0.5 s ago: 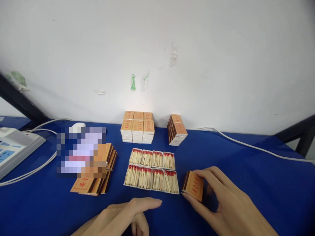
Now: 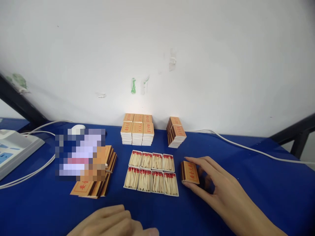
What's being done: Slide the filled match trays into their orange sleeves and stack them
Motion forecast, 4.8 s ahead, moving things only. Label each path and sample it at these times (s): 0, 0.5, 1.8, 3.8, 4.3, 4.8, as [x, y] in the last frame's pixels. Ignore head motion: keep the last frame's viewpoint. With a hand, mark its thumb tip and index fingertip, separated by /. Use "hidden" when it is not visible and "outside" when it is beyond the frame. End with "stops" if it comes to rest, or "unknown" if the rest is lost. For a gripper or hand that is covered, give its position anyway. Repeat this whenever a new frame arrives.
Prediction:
filled match tray: [171, 184] [171, 184] [171, 184] [173, 190] [178, 197] [178, 196]
right hand: [188, 176]/[184, 160] [190, 175]/[185, 159] [189, 177]/[189, 156] [190, 198]/[182, 205] [192, 196]/[188, 204] [184, 198]/[178, 187]

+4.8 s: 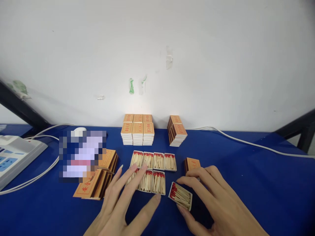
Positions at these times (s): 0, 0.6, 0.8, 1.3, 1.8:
left hand: [149, 218]/[159, 197] outside/[155, 193] [152, 235]/[153, 194] [142, 217]/[145, 199] [140, 213]/[146, 193]
right hand: [186, 197]/[180, 186] [185, 200]/[179, 187] [185, 197]/[179, 188] [182, 206]/[172, 183] [178, 206]/[168, 179]

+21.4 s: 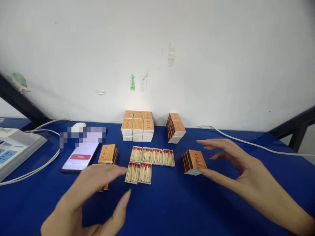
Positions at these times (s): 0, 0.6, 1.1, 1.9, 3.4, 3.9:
filled match tray: [168, 158] [168, 158] [168, 158] [173, 178] [174, 187] [173, 190]
orange matchbox sleeve: [107, 153] [107, 153] [107, 153] [113, 156] hidden hidden
right hand: [202, 166]/[202, 143] [180, 203]/[167, 171] [175, 205]/[165, 169] [188, 192]/[174, 187] [178, 194]/[168, 178] [178, 197]/[170, 179]

